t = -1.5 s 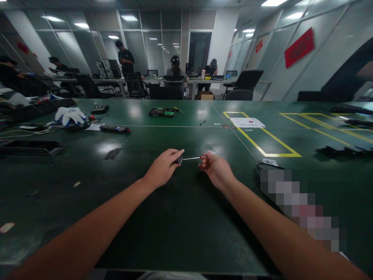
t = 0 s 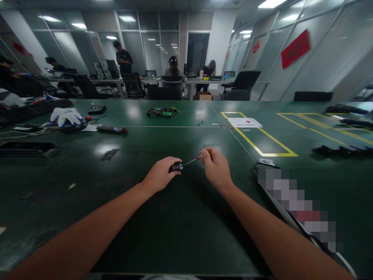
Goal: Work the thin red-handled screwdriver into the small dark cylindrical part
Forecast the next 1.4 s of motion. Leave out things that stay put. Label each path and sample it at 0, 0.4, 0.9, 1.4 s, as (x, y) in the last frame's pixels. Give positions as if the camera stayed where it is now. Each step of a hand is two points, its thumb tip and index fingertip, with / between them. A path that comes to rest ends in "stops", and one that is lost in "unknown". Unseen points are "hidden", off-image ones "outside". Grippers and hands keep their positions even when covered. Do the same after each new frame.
small dark cylindrical part: (177, 166) (175, 167) (174, 170) (172, 174)
left hand: (179, 172)/(183, 162) (178, 172)/(181, 162) (187, 182)/(189, 173) (176, 178)/(180, 171)

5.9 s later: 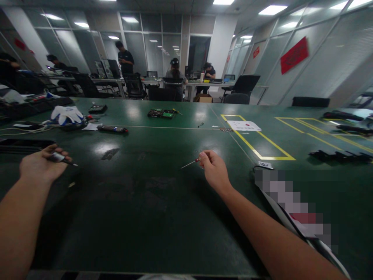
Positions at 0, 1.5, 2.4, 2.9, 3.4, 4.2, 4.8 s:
small dark cylindrical part: (58, 157) hidden (60, 155) (64, 156) (96, 150) (170, 164) (171, 164)

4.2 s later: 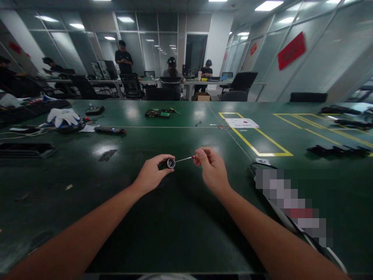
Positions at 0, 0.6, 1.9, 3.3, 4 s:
thin red-handled screwdriver: (192, 158) (190, 159) (190, 158) (197, 158) (202, 153)
left hand: (174, 169)/(175, 159) (174, 170)/(176, 157) (174, 169)/(176, 156) (177, 171)/(182, 158) (196, 174)/(193, 169)
right hand: (199, 149)/(194, 154) (196, 152)/(192, 156) (196, 152)/(193, 154) (204, 148)/(201, 154) (211, 145)/(207, 150)

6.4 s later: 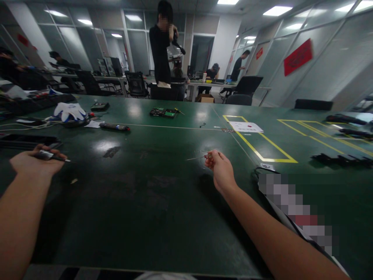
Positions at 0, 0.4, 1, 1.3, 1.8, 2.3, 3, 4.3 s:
small dark cylindrical part: (45, 155) (48, 155) (50, 153) (52, 152) (61, 151) (125, 144) (176, 167) (183, 163)

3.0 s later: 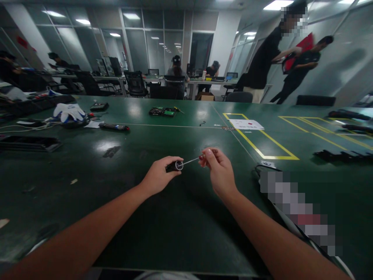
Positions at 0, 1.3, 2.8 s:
thin red-handled screwdriver: (199, 158) (204, 155) (210, 152)
small dark cylindrical part: (175, 166) (182, 162) hidden
left hand: (180, 172)/(183, 160) (185, 167)/(187, 156) (196, 172)/(194, 165)
right hand: (206, 150)/(202, 152) (211, 146)/(207, 152) (219, 145)/(215, 149)

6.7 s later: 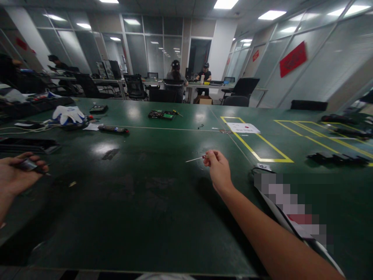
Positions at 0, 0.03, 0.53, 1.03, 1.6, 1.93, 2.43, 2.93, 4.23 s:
small dark cylindrical part: hidden hidden hidden (45, 163) (150, 150) (174, 161) (174, 164) (173, 162) (182, 165)
right hand: (208, 150)/(206, 154) (208, 150)/(206, 154) (208, 150)/(206, 154) (207, 150)/(205, 154) (203, 151)/(201, 156) (206, 151)/(203, 153) (201, 153)/(199, 155) (200, 154)/(198, 156) (208, 150)/(205, 157)

